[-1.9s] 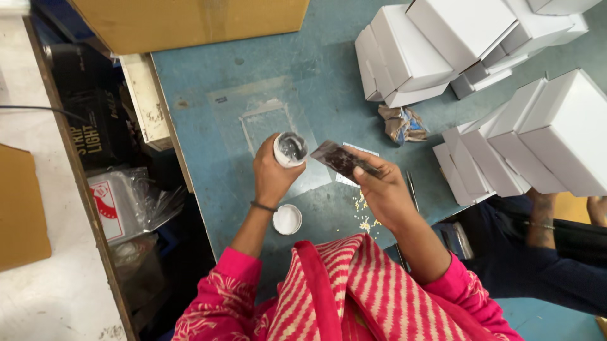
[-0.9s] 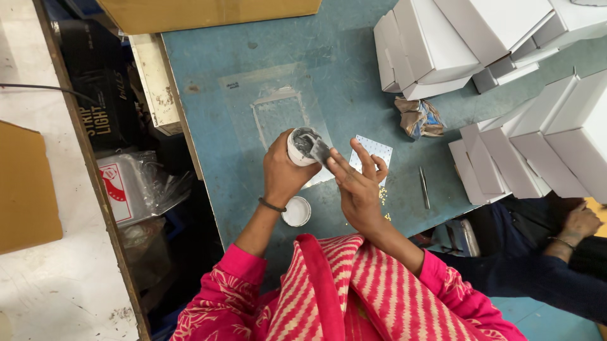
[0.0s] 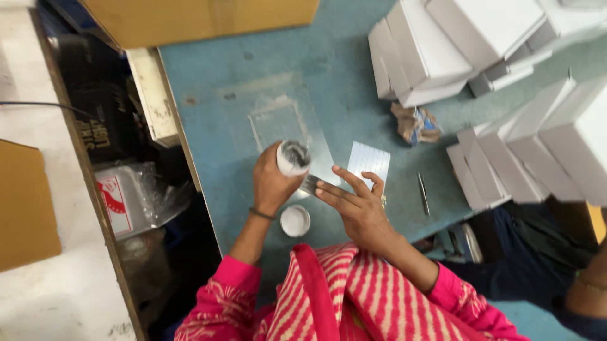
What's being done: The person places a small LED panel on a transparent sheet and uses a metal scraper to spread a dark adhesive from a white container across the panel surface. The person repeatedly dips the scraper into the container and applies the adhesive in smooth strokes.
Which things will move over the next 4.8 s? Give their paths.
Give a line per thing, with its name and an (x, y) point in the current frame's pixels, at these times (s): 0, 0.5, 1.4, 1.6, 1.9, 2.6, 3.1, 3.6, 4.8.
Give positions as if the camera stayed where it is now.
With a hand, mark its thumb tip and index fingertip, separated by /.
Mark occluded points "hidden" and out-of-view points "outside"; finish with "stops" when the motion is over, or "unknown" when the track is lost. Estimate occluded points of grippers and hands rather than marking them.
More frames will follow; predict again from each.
white jar of dark paste: (293, 157) (293, 199) (292, 195) (291, 196) (289, 196) (289, 193) (291, 193) (290, 186) (354, 176)
flat metal scraper: (312, 186) (284, 89) (262, 107) (272, 106) (286, 99) (308, 106) (317, 132) (326, 140) (399, 179)
left hand: (306, 168)/(285, 144) (302, 212)/(290, 183) (303, 204)/(288, 181) (302, 205)/(287, 181) (301, 204)/(287, 183) (300, 206)/(286, 182) (301, 205)/(284, 177) (303, 197)/(286, 176) (376, 191)/(347, 158)
right hand: (347, 202)/(322, 193) (291, 92)/(278, 88) (270, 103)/(265, 114) (281, 101)/(277, 112) (293, 95)/(288, 107) (324, 98)/(309, 113) (328, 133)/(318, 139) (335, 144)/(321, 140) (401, 190)/(397, 166)

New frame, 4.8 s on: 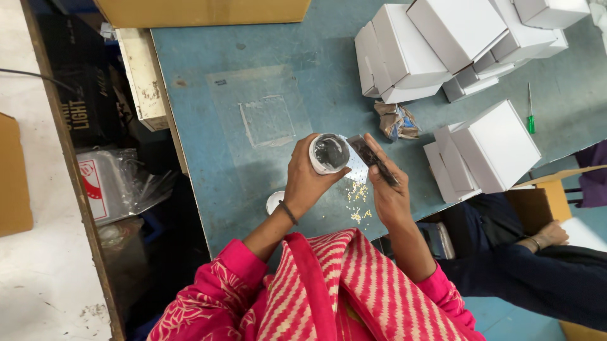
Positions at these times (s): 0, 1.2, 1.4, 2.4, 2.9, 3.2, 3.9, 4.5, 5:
white jar of dark paste: (329, 153) (331, 153) (333, 156) (337, 161) (335, 159) (325, 160) (345, 172) (346, 180) (347, 194)
flat metal scraper: (370, 157) (355, 162) (358, 161) (374, 177) (388, 176) (398, 175) (398, 187) (407, 226) (414, 181)
left hand: (348, 169)/(323, 136) (346, 169)/(328, 136) (348, 170)/(331, 140) (350, 176)/(333, 144) (348, 176)/(330, 143) (341, 173)/(321, 143) (357, 189)/(346, 157) (360, 200)/(347, 162) (352, 220)/(351, 181)
right hand: (371, 167)/(368, 145) (357, 168)/(345, 150) (363, 168)/(350, 151) (380, 175)/(359, 158) (383, 181)/(376, 160) (406, 183)/(396, 167) (414, 198)/(400, 181) (395, 209)/(400, 183) (428, 196)/(410, 164)

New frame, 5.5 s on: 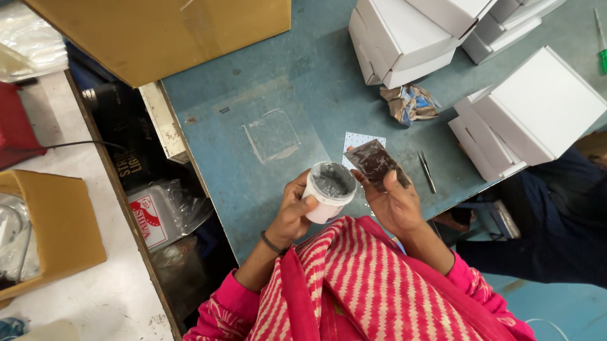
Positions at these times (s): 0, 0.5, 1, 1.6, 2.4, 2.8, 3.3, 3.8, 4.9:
white jar of dark paste: (328, 191) (321, 183) (321, 175) (320, 184) (319, 186) (313, 179) (307, 183) (305, 182) (280, 191)
flat metal scraper: (376, 163) (367, 173) (375, 187) (350, 188) (369, 206) (387, 181) (365, 166) (353, 194) (263, 118)
left hand: (314, 199)/(331, 172) (306, 185)/(324, 166) (319, 180)/(320, 160) (328, 196)/(323, 168) (329, 201)/(321, 170) (321, 192)/(313, 168) (316, 197)/(307, 169) (313, 198)/(307, 171) (288, 199)/(281, 186)
right hand: (393, 172)/(369, 151) (375, 182)/(356, 159) (377, 195)/(362, 172) (356, 204)/(341, 182) (390, 225)/(366, 208) (407, 181)/(373, 166) (372, 180)/(362, 151) (344, 193)/(333, 166) (270, 115)/(268, 117)

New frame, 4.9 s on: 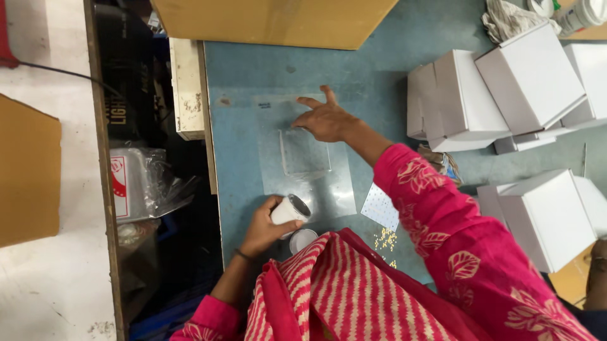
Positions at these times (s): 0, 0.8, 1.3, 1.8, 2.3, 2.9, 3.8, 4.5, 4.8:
white jar of dark paste: (290, 211) (290, 213) (292, 210) (294, 209) (299, 216) (279, 212) (303, 220) stops
flat metal scraper: (295, 128) (330, 163) (303, 125) (286, 150) (300, 184) (322, 166) (344, 194) stops
left hand: (299, 223)/(292, 205) (300, 223)/(292, 205) (303, 222)/(292, 202) (306, 224)/(294, 204) (309, 231)/(297, 208) (293, 227)/(278, 200) (319, 238)/(297, 201) stops
right hand: (304, 129)/(298, 129) (344, 162)/(334, 159) (304, 125)/(297, 121) (289, 150)/(283, 147) (311, 189)/(301, 186) (325, 164)/(316, 161) (354, 201)/(341, 179) (353, 201)/(341, 180) (351, 204)/(337, 182)

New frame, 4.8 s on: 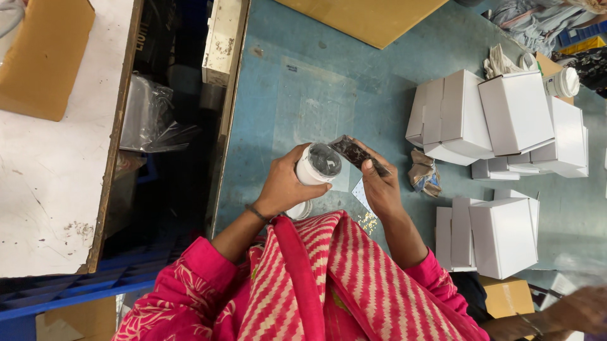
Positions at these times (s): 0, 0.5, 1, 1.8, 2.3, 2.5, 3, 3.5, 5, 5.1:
white jar of dark paste: (318, 165) (318, 165) (317, 164) (322, 168) (325, 172) (325, 172) (285, 170) (288, 165) (301, 162) (301, 163)
flat metal scraper: (358, 156) (357, 159) (356, 160) (355, 162) (351, 158) (351, 155) (367, 147) (351, 132) (326, 185) (326, 186)
left hand: (328, 186)/(318, 145) (328, 186)/(318, 145) (328, 185)/(317, 145) (333, 190)/(323, 148) (336, 197)/(327, 152) (335, 195)/(325, 151) (295, 188)/(286, 152) (297, 182)/(288, 149) (311, 180)/(303, 147) (312, 181)/(303, 146)
right hand: (366, 162)/(354, 143) (358, 167)/(348, 149) (355, 169)/(346, 150) (354, 170)/(342, 153) (357, 171)/(345, 156) (360, 170)/(348, 155) (382, 146)/(361, 136) (359, 134)/(344, 125) (336, 188)/(320, 173) (339, 194)/(320, 174)

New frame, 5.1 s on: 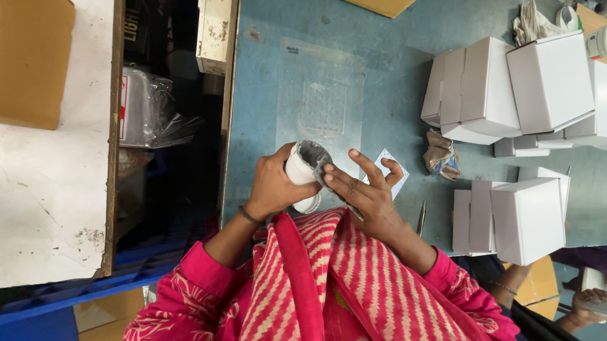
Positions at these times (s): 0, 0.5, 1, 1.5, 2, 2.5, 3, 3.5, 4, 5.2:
white jar of dark paste: (306, 163) (308, 160) (290, 152) (283, 155) (283, 157) (283, 160) (284, 159) (282, 158) (283, 161) (287, 161)
flat metal scraper: (334, 186) (329, 194) (361, 154) (313, 69) (301, 117) (323, 139) (327, 110) (312, 83) (338, 135) (344, 147)
left hand: (319, 182)/(308, 144) (320, 179)/(308, 144) (302, 170)/(288, 139) (294, 169)/(282, 143) (294, 170)/(282, 145) (293, 173)/(280, 146) (293, 174)/(281, 147) (293, 171)/(279, 145) (294, 174)/(281, 145) (297, 173)/(285, 146)
right hand: (349, 193)/(327, 175) (338, 200)/(326, 188) (375, 156)/(359, 147) (322, 74)/(312, 68) (317, 122)/(301, 117) (338, 145)/(325, 142) (341, 115)/(328, 114) (326, 86)/(313, 88) (350, 140)/(338, 137) (359, 156)/(349, 149)

